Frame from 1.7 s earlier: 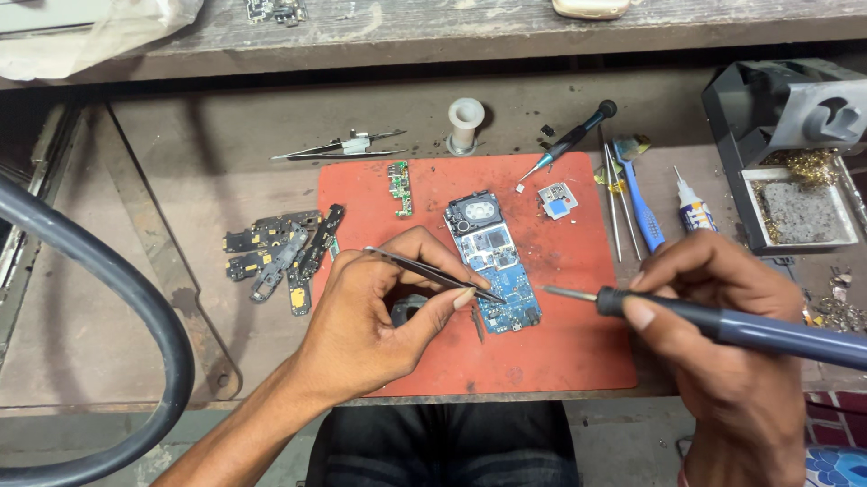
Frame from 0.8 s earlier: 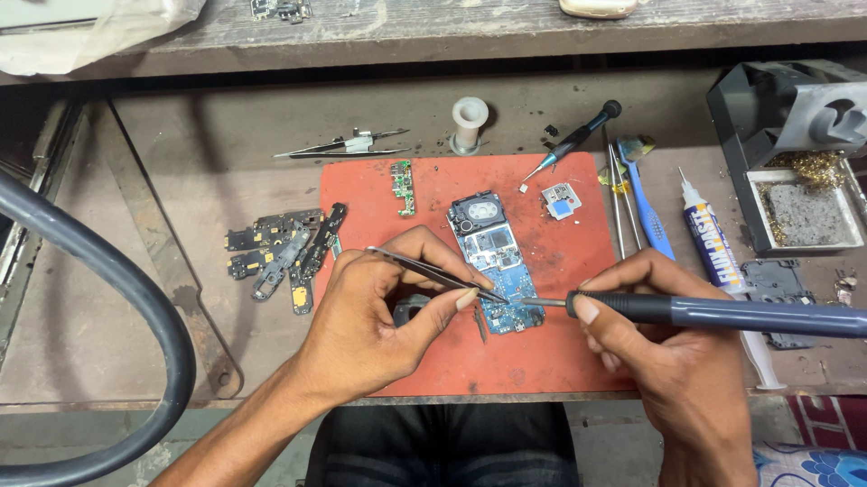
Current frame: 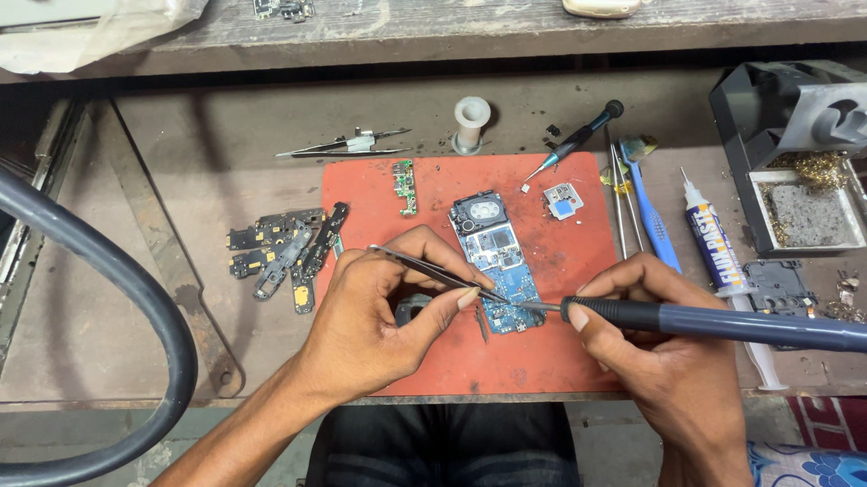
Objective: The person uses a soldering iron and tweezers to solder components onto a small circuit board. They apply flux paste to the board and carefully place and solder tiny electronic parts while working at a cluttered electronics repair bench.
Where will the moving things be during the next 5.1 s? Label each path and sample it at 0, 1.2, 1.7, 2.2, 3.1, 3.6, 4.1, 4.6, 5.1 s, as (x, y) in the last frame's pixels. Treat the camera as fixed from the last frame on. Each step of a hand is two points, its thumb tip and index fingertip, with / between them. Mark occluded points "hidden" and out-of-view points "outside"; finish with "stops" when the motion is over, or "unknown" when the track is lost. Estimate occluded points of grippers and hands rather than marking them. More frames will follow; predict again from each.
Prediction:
blue soldering iron with black grip: (673, 319) (670, 317) (721, 272) (703, 154) (663, 147) (652, 149) stops
right hand: (574, 312)/(589, 306) (580, 306)/(593, 308) (641, 235)/(641, 222) (655, 126)/(648, 145) (599, 130)/(589, 133) (592, 130)/(575, 137) (586, 132)/(573, 140) stops

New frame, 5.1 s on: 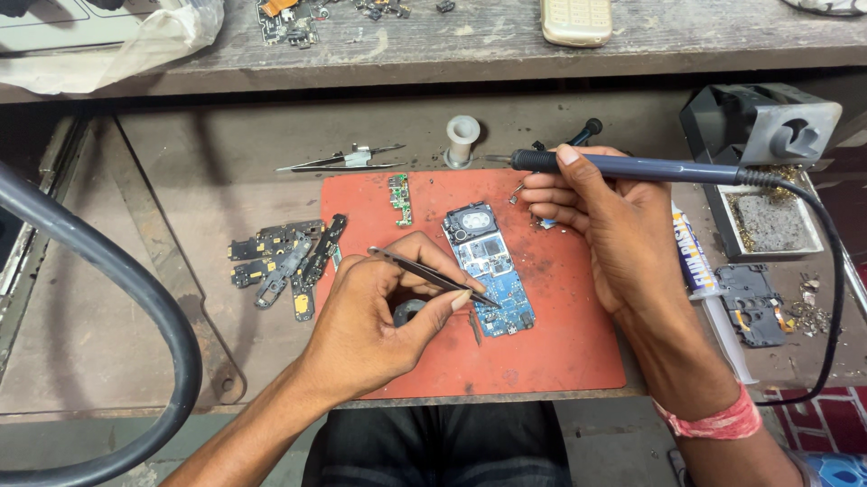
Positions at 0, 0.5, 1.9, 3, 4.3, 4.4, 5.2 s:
blue soldering iron with black grip: (627, 166) (627, 167) (663, 222) (663, 341) (651, 350) stops
right hand: (569, 152)/(557, 159) (568, 153)/(556, 160) (619, 204)/(621, 214) (595, 335)/(614, 311) (590, 347)/(603, 328) stops

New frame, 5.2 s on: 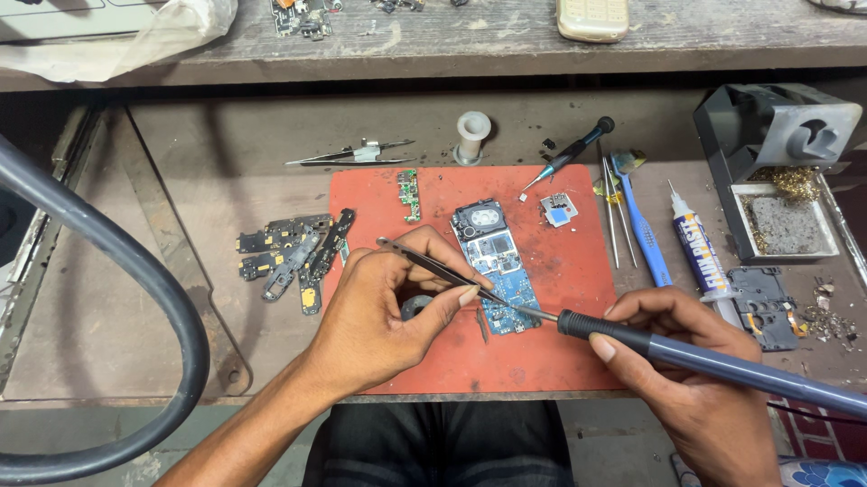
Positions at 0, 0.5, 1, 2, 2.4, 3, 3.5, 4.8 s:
blue soldering iron with black grip: (664, 348) (666, 347) (666, 349) (665, 350) (668, 347) (677, 338) (674, 337) (785, 328)
right hand: (601, 343)/(614, 319) (602, 344)/(615, 323) (600, 344)/(614, 321) (602, 343)/(615, 327) (607, 346)/(617, 331) (620, 344)/(623, 323) (616, 344)/(621, 323) (703, 317)/(753, 264)

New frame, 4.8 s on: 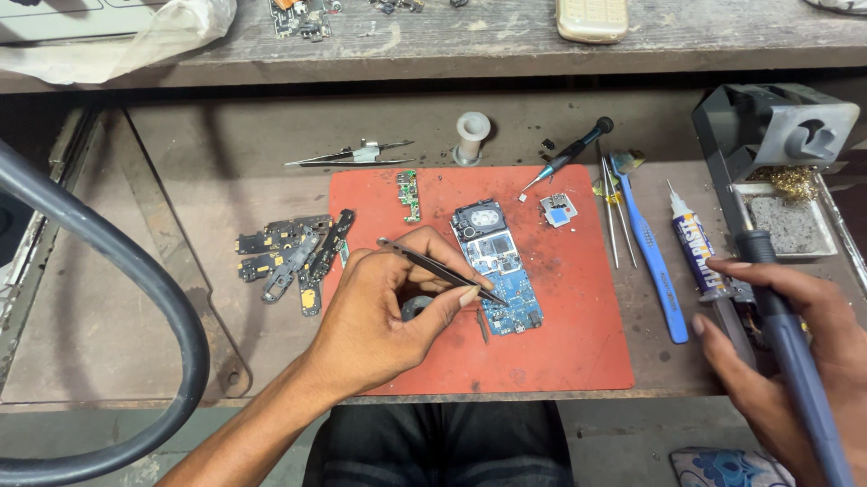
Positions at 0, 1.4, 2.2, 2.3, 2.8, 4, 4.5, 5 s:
blue soldering iron with black grip: (782, 329) (853, 287) (788, 378) (780, 382) (758, 377) (747, 374) stops
flux paste syringe: (711, 281) (745, 306) (668, 366) (654, 365) (643, 362) stops
right hand: (700, 319)/(750, 266) (764, 331)/(832, 277) (694, 377)/(745, 310) (682, 376)/(729, 310) (668, 373)/(702, 311) (663, 376)/(694, 307) stops

